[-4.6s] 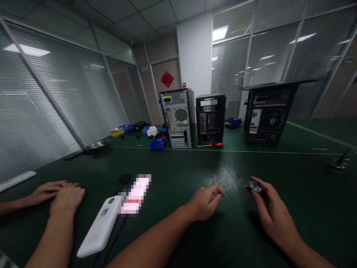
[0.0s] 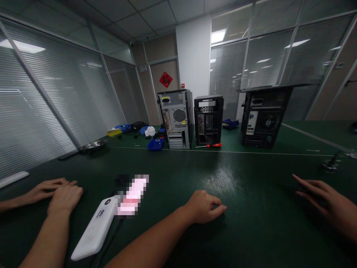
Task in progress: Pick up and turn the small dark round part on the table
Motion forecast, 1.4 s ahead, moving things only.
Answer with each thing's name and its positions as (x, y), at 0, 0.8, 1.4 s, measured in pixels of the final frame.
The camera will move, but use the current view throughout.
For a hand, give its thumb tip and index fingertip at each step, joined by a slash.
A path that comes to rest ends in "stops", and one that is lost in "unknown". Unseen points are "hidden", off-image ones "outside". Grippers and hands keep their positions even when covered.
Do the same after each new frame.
small dark round part: hidden (233, 215) (260, 200)
left hand: (226, 210)/(221, 212) (230, 216)/(225, 211) (224, 199)/(223, 201)
right hand: (301, 195)/(294, 179) (238, 226)/(229, 208) (258, 200)/(254, 191)

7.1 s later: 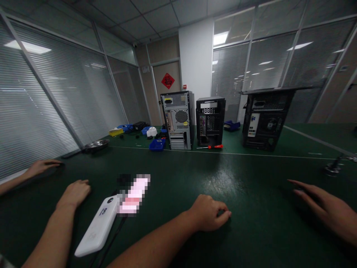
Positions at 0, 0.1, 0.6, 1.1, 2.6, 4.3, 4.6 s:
small dark round part: hidden hidden (237, 215) (248, 215) hidden hidden hidden
right hand: (290, 197)/(282, 183) (274, 203)/(265, 187) (239, 224)/(231, 202) (243, 222)/(239, 205) unknown

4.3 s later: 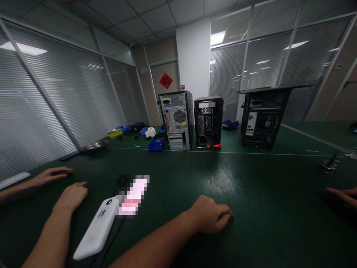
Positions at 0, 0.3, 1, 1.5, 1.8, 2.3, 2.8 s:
small dark round part: hidden hidden (281, 192) (237, 216) (238, 215) (242, 209) (237, 219)
left hand: (228, 219)/(232, 215) (228, 219)/(231, 216) (230, 218)/(230, 213) (233, 221)/(226, 214) (231, 219)/(227, 212) (229, 216)/(228, 208) (233, 224)/(228, 221)

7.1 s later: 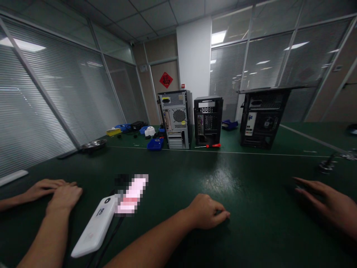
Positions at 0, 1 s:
left hand: (228, 217)/(227, 217) (225, 214)/(227, 209)

